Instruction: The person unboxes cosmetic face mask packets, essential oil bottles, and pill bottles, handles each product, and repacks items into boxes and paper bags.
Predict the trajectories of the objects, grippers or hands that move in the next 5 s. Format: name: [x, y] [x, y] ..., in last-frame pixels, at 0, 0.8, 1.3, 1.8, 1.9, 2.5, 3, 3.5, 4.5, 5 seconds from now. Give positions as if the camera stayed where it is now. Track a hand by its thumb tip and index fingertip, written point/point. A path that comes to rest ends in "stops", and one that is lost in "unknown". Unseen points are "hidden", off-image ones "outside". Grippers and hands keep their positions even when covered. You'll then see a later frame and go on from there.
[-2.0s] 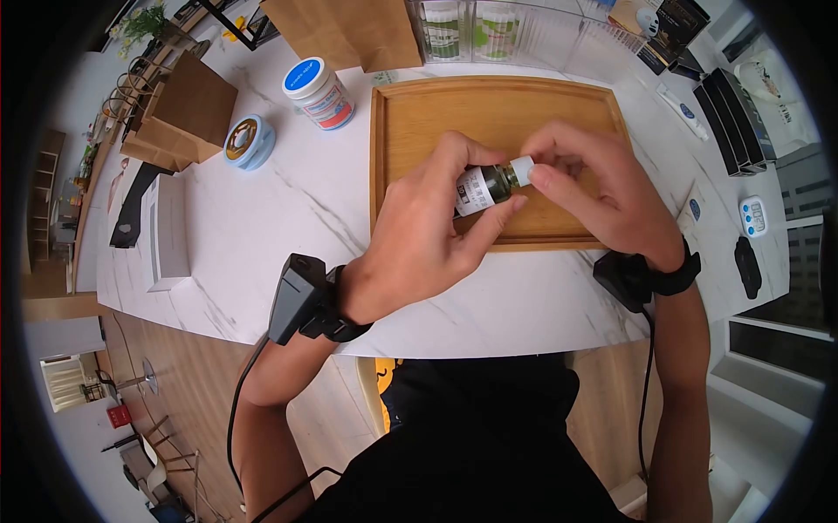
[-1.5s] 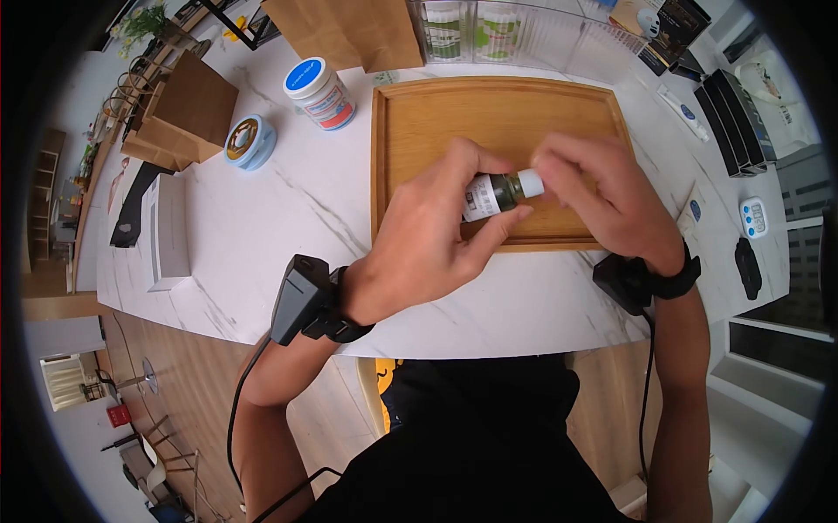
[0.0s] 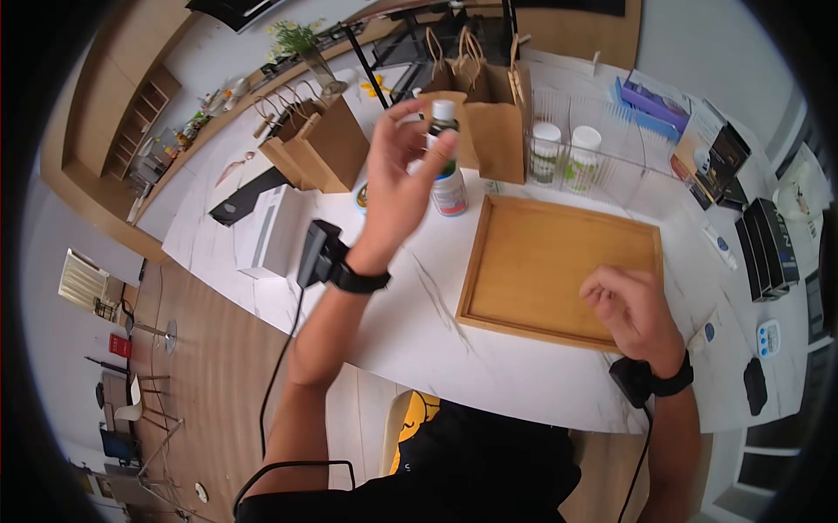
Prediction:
small dark essential oil bottle with white cap: [443, 135] [405, 132] [401, 111] [407, 98] [407, 97] [411, 108] stops
white hinged box with grey stripe: [270, 231] [270, 231] [270, 231] [270, 231] [270, 231] [270, 231] [273, 228] [285, 219] [570, 247] [568, 253]
left hand: [456, 138]/[431, 108] [406, 135]/[395, 112] [412, 127]/[390, 104] [425, 112]/[400, 96] [422, 113]/[400, 96] [365, 116]/[354, 102] [282, 260]/[238, 242] [278, 278]/[239, 235] [520, 273]/[482, 254] [517, 262]/[482, 275]
right hand: [588, 302]/[595, 297] [572, 314]/[594, 294] [575, 310]/[600, 287] [576, 312]/[601, 284] [575, 314]/[600, 285] [573, 311]/[591, 292] [587, 298]/[591, 291] [593, 287]/[595, 284] [635, 284]/[647, 291] [637, 281]/[644, 296]

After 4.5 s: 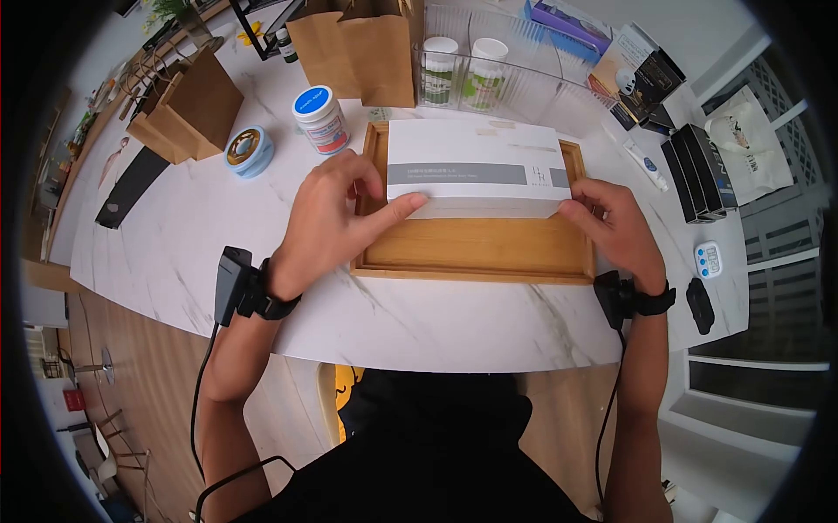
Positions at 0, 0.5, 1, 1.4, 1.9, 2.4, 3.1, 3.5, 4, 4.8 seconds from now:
white hinged box with grey stripe: [477, 170] [475, 178] [484, 191] stops
large white pill bottle with lime green label: [484, 73] [484, 73] [484, 73] [484, 73] [484, 73] [484, 73] [484, 54] outside [457, 201] [464, 209]
left hand: [418, 207]/[369, 191] [412, 195]/[372, 217] [365, 198]/[376, 178] [403, 211]/[407, 158] [412, 238]/[415, 132] [425, 238]/[413, 129] [417, 243]/[411, 130] [415, 241]/[404, 129] [425, 262]/[411, 129] [427, 261]/[418, 126]
right hand: [560, 207]/[575, 213] [563, 204]/[572, 220] [609, 210]/[575, 199] [643, 202]/[587, 147] [622, 171]/[584, 124] [598, 164]/[586, 131] [498, 58]/[489, 37] outside [535, 222]/[511, 165] [532, 233]/[523, 172]

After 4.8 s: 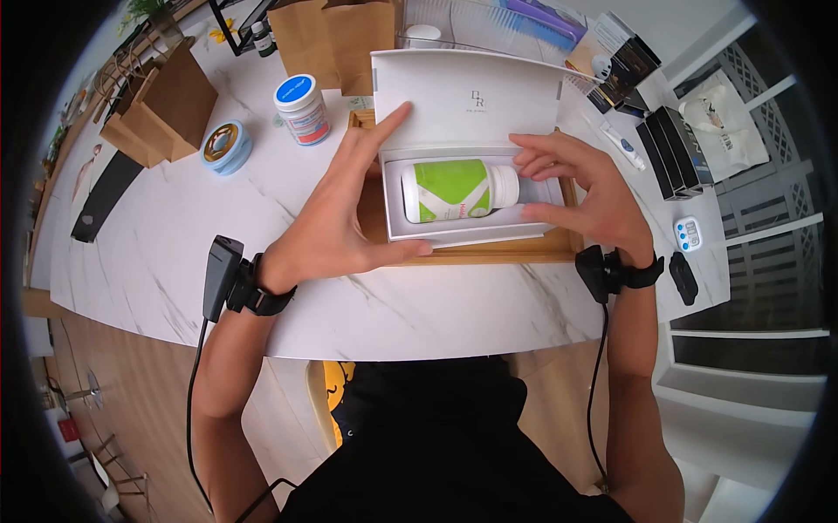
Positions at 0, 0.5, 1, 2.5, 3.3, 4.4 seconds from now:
white hinged box with grey stripe: [469, 177] [471, 172] [471, 172] [471, 172] [471, 172] [485, 206]
large white pill bottle with lime green label: [458, 190] [454, 190] [548, 120] [570, 144] [649, 146] [671, 145]
white pill bottle with blue-topped lid: [302, 110] [302, 110] [288, 89] [458, 193] [456, 193] hidden
left hand: [422, 245]/[411, 109] [310, 110]/[255, 84] [330, 116]/[246, 75] [457, 250]/[483, 187] [461, 253]/[479, 188] [414, 237]/[412, 203]
right hand: [524, 211]/[513, 153] [511, 212]/[501, 167] [585, 152]/[584, 104] [609, 151]/[603, 106] [706, 157]/[667, 110] [723, 158]/[692, 114]

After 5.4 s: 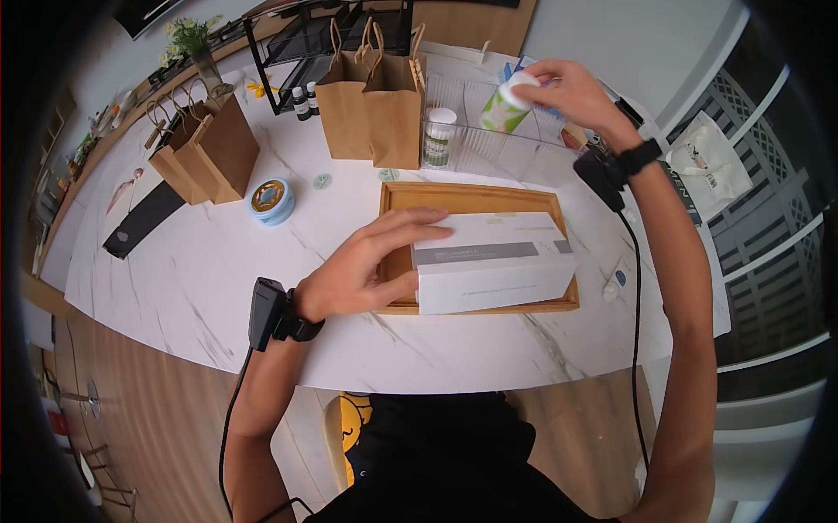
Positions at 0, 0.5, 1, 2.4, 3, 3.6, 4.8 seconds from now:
white hinged box with grey stripe: [492, 261] [489, 253] [485, 237] [496, 264] [493, 260] [495, 257] [489, 240]
large white pill bottle with lime green label: [508, 105] [495, 143] stops
white pill bottle with blue-topped lid: hidden hidden [463, 257] [560, 133] [533, 156] stops
white selenium bottle with dark green label: [439, 137] [439, 137] [439, 137] [439, 137] [439, 137] [445, 69] [473, 256]
left hand: [409, 279]/[445, 234] [416, 221]/[431, 215] [413, 199]/[418, 207] [421, 239]/[433, 220] [420, 246]/[431, 225] [427, 230]/[428, 216] [421, 198]/[422, 201]
right hand: [520, 82]/[527, 75] [511, 95]/[533, 96] [517, 275]/[507, 240] [564, 132]/[569, 115] [501, 96]/[505, 86] [468, 68]/[465, 37] [518, 265]/[513, 235]

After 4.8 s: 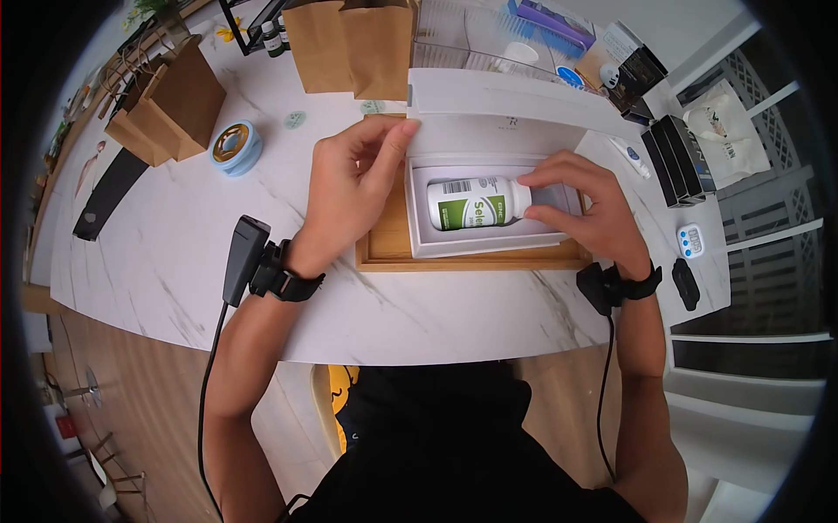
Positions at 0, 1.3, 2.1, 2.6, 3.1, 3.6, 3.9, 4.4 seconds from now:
white selenium bottle with dark green label: [477, 203] [558, 176] [479, 200] [477, 195] [465, 198] [531, 183] [500, 199] [472, 204]
left hand: [412, 129]/[412, 134] [411, 132]/[414, 136] [412, 134]/[413, 138] [409, 134]/[410, 139] [419, 145]/[416, 143] [416, 153]/[410, 149] stops
right hand: [531, 216]/[526, 179] [574, 185]/[570, 135] [519, 223]/[514, 173] [515, 224]/[512, 175] [499, 228]/[492, 172] [534, 210]/[529, 139] [528, 217]/[526, 146] [510, 228]/[510, 182]

